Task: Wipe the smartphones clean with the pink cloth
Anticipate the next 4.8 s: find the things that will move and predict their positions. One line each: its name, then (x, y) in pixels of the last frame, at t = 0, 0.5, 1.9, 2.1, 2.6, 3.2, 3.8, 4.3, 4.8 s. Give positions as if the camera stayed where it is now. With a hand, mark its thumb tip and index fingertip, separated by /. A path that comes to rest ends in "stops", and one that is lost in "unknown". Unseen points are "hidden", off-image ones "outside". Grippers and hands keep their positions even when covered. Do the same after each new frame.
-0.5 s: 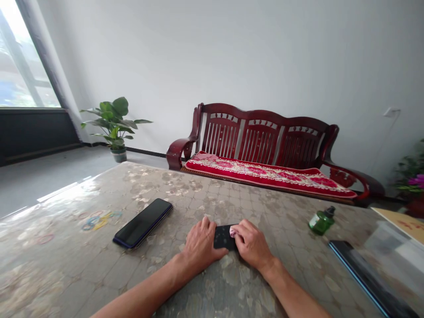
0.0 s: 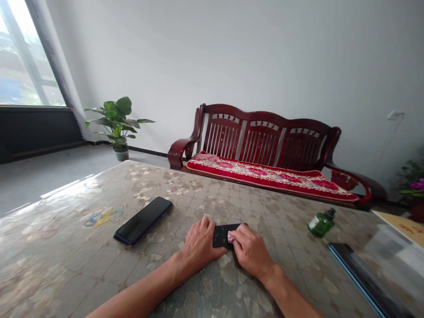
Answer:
small pink cloth: (231, 237) (242, 231) (240, 238) (243, 235) (241, 237) (233, 245) (236, 233) stops
left hand: (222, 248)/(216, 233) (224, 249)/(217, 231) (224, 248)/(217, 230) (225, 248)/(218, 230) (224, 249)/(218, 230) (227, 247)/(219, 230) (226, 251)/(222, 230) stops
right hand: (238, 236)/(232, 240) (247, 233)/(241, 235) (247, 239)/(239, 241) (248, 238)/(241, 238) (247, 238)/(239, 238) (241, 244)/(232, 245) (243, 234)/(236, 235) stops

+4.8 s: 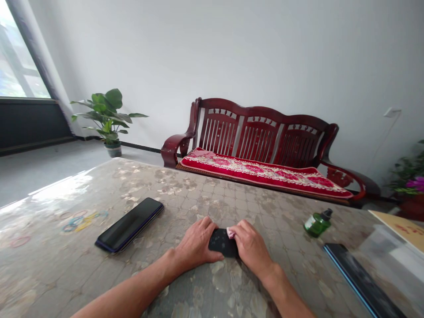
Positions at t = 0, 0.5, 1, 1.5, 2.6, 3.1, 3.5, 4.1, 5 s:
dark smartphone with dark blue back: (225, 243) (226, 241) (232, 238) (230, 234) (230, 229) stops
small pink cloth: (231, 232) (231, 231) (241, 236) (244, 241) (246, 234) (245, 229) (244, 226) (238, 226) (246, 227)
left hand: (219, 257)/(218, 235) (219, 252)/(219, 229) (219, 246)/(220, 223) (220, 245)/(218, 223) (221, 239)/(216, 221) stops
right hand: (237, 233)/(229, 236) (240, 230)/(233, 235) (249, 233)/(242, 240) (251, 238)/(244, 246) (252, 232)/(244, 234) (251, 227)/(244, 229) (251, 226)/(244, 228) (244, 227)/(237, 229) (251, 228)/(245, 229)

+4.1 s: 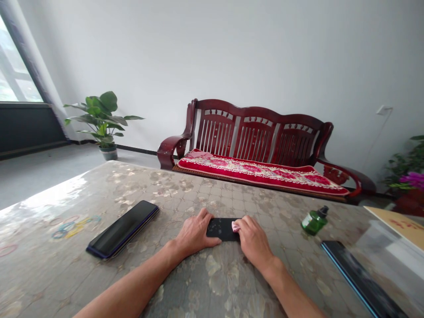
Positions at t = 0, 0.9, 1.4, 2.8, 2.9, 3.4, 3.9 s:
small pink cloth: (235, 226) (243, 227) (242, 231) (225, 229) (228, 228) (241, 222) (246, 217)
right hand: (241, 227)/(235, 229) (249, 228)/(243, 229) (248, 232)/(242, 233) (232, 228)/(225, 231) (235, 228)/(228, 230) (244, 221)/(240, 223) (249, 217)/(244, 216)

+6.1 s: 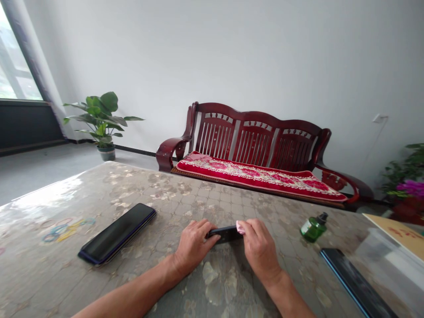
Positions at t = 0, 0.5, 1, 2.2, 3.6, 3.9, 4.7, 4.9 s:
dark smartphone with dark blue back: (225, 234) (229, 233) (234, 232) (227, 228) (219, 233) (222, 230) (220, 228) (222, 226)
small pink cloth: (240, 228) (253, 223) (257, 222) (253, 227) (236, 234) (244, 231) (237, 230) (241, 229)
left hand: (217, 236)/(216, 233) (215, 235)/(215, 234) (219, 236)/(221, 236) (220, 230)/(220, 231) (222, 232)/(225, 230) stops
right hand: (244, 229)/(236, 226) (256, 226)/(248, 224) (259, 222)/(253, 221) (257, 229)/(249, 221) (240, 240)/(233, 231) (248, 236)/(240, 227) (240, 238)/(232, 228) (243, 236)/(234, 227)

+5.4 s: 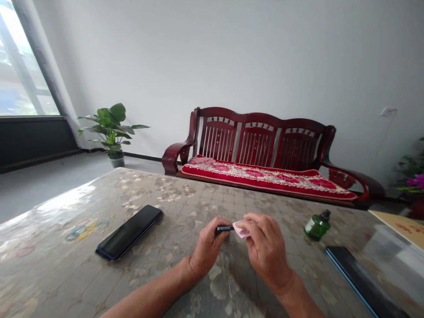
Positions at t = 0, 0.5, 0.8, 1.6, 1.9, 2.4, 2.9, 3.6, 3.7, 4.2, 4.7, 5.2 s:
small pink cloth: (241, 230) (246, 232) (244, 235) (244, 236) (244, 235) (243, 236) (244, 235) (243, 236) (246, 234) (242, 236) (252, 224) (239, 229)
left hand: (226, 231)/(230, 229) (228, 229)/(229, 230) (230, 231)/(232, 233) (234, 233)/(233, 235) (233, 232)/(232, 234) (234, 234)/(234, 234) (234, 233)/(234, 234) (234, 234)/(235, 234) (234, 233)/(234, 233) (234, 234)/(235, 235) (230, 229)/(231, 229) (230, 227)/(230, 228)
right hand: (245, 230)/(239, 225) (248, 232)/(241, 229) (246, 232)/(241, 232) (248, 232)/(241, 231) (248, 232)/(241, 231) (248, 232)/(241, 231) (248, 232)/(241, 232) (249, 232)/(241, 232) (250, 231)/(242, 231) (250, 231)/(242, 231) (253, 223)/(248, 220) (243, 227)/(238, 225)

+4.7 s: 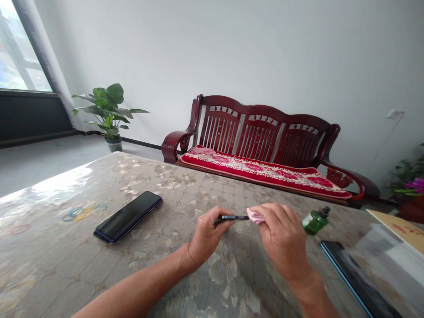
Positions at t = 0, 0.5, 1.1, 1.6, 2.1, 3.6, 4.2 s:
dark smartphone with dark blue back: (231, 218) (226, 217) (228, 212) (227, 213) (225, 214) (228, 223) (237, 230)
small pink cloth: (255, 216) (242, 220) (249, 215) (240, 223) (245, 213) (246, 217) (253, 214)
left hand: (231, 219)/(232, 220) (232, 217)/(232, 219) (228, 212)/(229, 210) (229, 212)/(230, 212) (221, 213)/(222, 212) (220, 225)/(220, 225) (226, 248)/(233, 249)
right hand: (257, 215)/(251, 212) (246, 219)/(241, 216) (249, 214)/(244, 211) (239, 219)/(234, 219) (247, 214)/(241, 208) (251, 220)/(241, 212) (257, 215)/(252, 210)

